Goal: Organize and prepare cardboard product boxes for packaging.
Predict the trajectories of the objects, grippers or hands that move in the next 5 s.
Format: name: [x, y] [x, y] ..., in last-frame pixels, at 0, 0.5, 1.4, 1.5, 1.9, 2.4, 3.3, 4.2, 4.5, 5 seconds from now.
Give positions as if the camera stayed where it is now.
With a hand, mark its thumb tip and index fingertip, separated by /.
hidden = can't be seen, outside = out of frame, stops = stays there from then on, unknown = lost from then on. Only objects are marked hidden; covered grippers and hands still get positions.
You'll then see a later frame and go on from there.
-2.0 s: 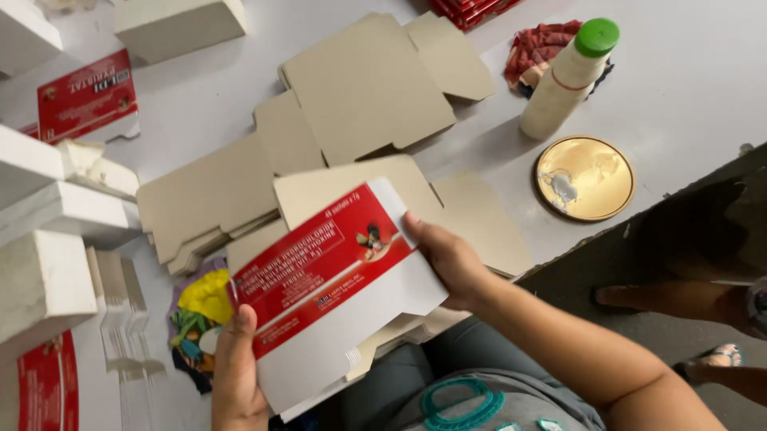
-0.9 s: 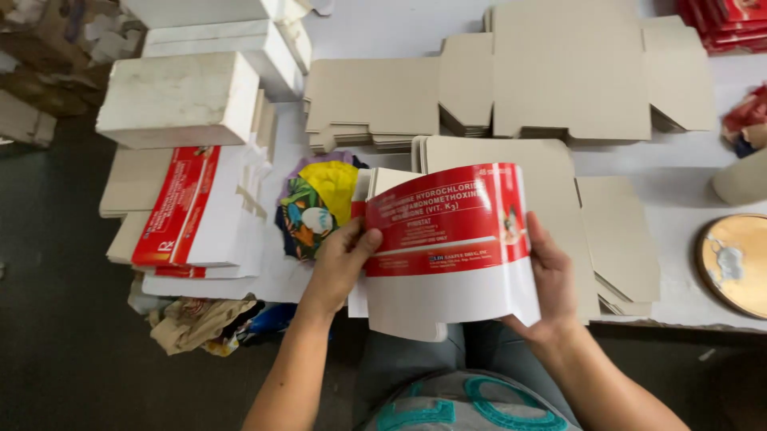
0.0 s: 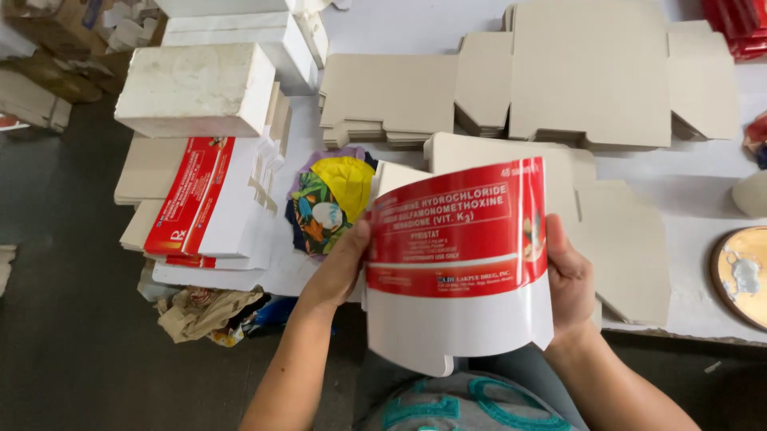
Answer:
stack of red-and-white printed flat cartons: [467, 245] [528, 239] [503, 241] [538, 259] [477, 232] [474, 240] [471, 230] [469, 234] [488, 240] [592, 240]
left hand: [358, 222]/[398, 208] [371, 220]/[343, 178] [379, 229]/[375, 212] [376, 227]/[365, 191] [367, 221]/[390, 210] [343, 226]/[397, 226] [352, 213]/[390, 199] [334, 218]/[384, 194] [373, 222]/[395, 222] [375, 229]/[394, 209]
right hand: [558, 224]/[501, 218] [660, 221]/[612, 207] [627, 183]/[550, 175] [622, 184]/[548, 176] [539, 221]/[490, 217] [546, 211]/[506, 213] [515, 222]/[465, 222] [525, 228]/[482, 226] [556, 244]/[513, 227] [667, 205]/[593, 184]

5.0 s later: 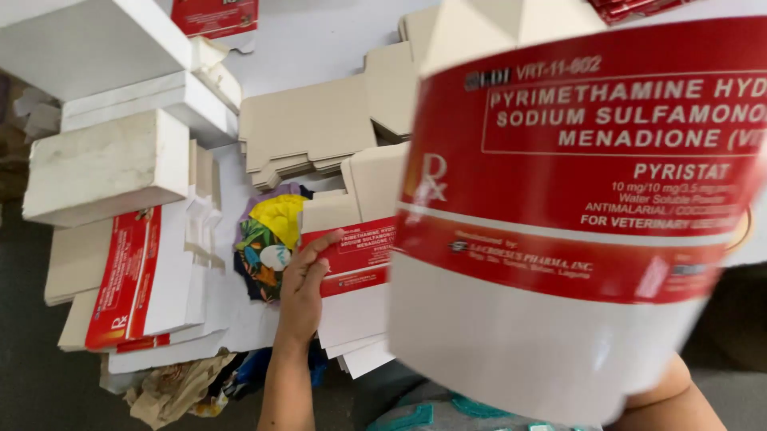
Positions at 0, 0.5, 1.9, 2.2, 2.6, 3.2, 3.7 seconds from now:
stack of red-and-white printed flat cartons: [515, 227] [418, 248] [436, 255] [427, 248] [423, 247] [456, 233] [475, 261]
left hand: [323, 260]/[338, 235] [295, 250]/[328, 229] [346, 277]/[327, 257] [338, 269]/[335, 256] [336, 273]/[325, 251] [335, 316]/[310, 272] [347, 341]/[293, 245]
right hand: [558, 186]/[492, 180] [439, 240]/[421, 239] [527, 198]/[571, 162] [524, 202]/[571, 160] [527, 203]/[574, 163] [613, 200]/[642, 162] [616, 229]/[634, 165]

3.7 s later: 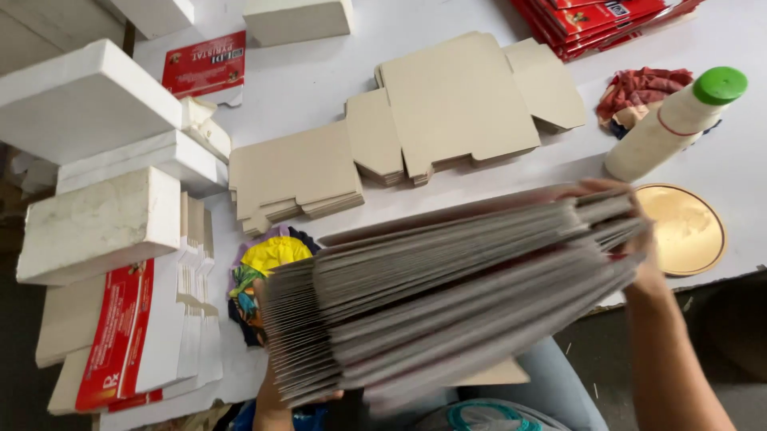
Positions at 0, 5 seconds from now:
stack of red-and-white printed flat cartons: [449, 293] [476, 250]
left hand: [332, 384]/[276, 293] [356, 320]/[307, 272]
right hand: [575, 252]/[584, 192] [656, 231]/[636, 209]

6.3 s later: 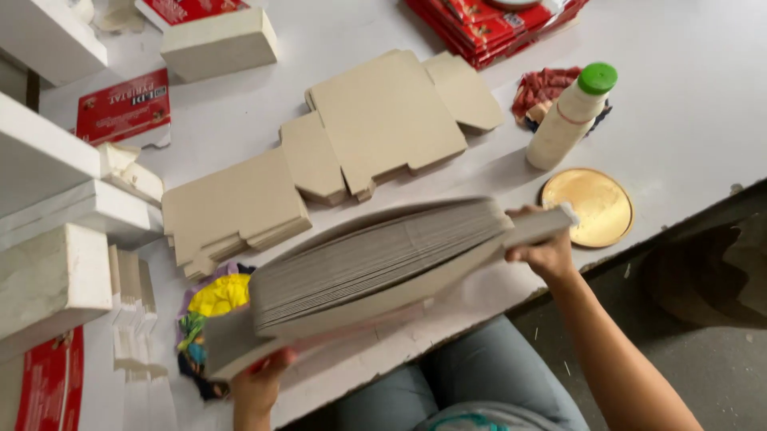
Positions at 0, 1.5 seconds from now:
stack of red-and-white printed flat cartons: [383, 273] [335, 145]
left hand: [291, 358]/[263, 321] [231, 156]/[216, 150]
right hand: [508, 261]/[512, 229] [388, 124]/[421, 77]

